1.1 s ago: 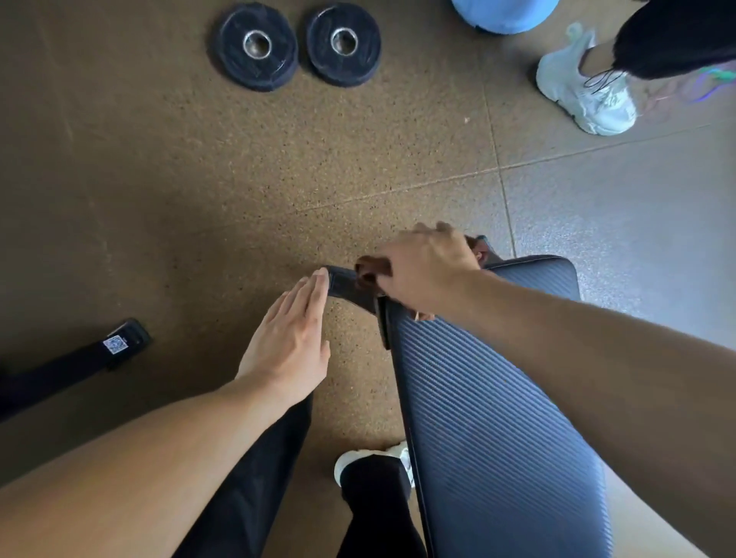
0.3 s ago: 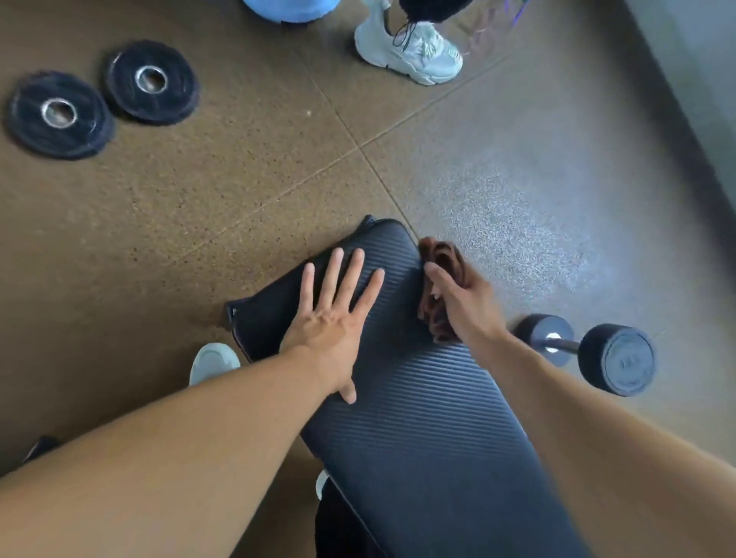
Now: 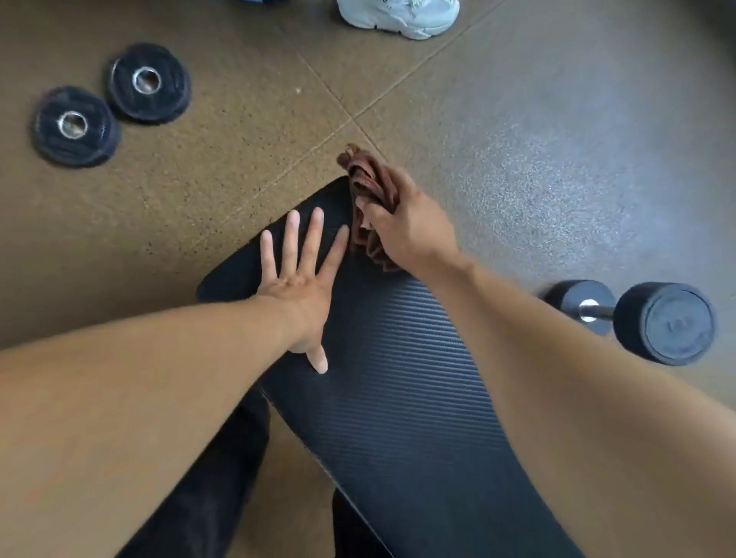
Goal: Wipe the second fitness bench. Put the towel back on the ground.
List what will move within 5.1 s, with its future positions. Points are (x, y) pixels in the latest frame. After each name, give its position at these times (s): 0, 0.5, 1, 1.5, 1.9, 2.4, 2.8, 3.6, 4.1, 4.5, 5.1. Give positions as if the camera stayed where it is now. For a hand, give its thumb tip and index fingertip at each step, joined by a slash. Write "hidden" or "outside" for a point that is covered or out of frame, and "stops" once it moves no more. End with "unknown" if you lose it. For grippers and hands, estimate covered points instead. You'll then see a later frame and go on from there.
brown towel: (370, 205) (465, 316) (214, 289) (321, 436) (275, 412) (400, 553) outside hidden hidden hidden hidden
left hand: (326, 373)/(328, 223) (327, 374)/(335, 224) (285, 440)/(245, 383) (206, 503)/(163, 460) (234, 544)/(208, 490) outside/(339, 530) outside unknown
right hand: (361, 201)/(368, 167) (450, 311)/(459, 312) (212, 306)/(196, 272) (346, 490)/(333, 462) (287, 477)/(291, 436) outside outside unknown

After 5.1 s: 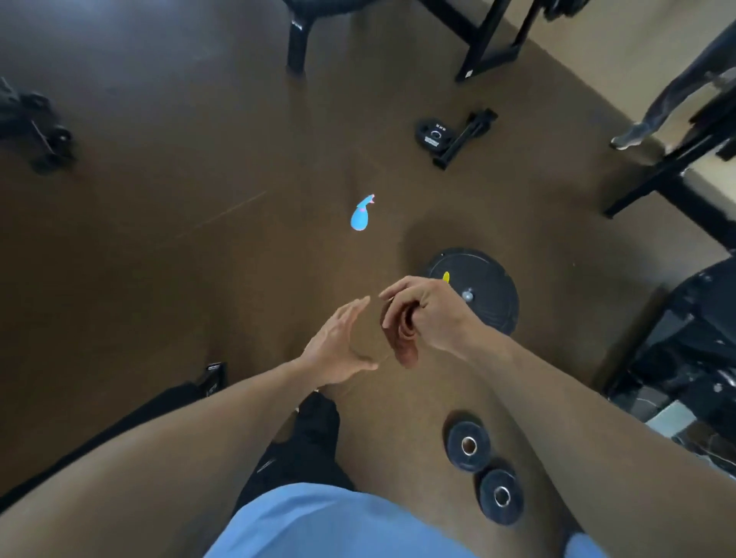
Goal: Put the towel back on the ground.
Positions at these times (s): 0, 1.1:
brown towel: (401, 330) (386, 121)
left hand: (379, 367)/(366, 300) (381, 147)/(373, 145)
right hand: (427, 319)/(387, 328) (393, 106)/(390, 95)

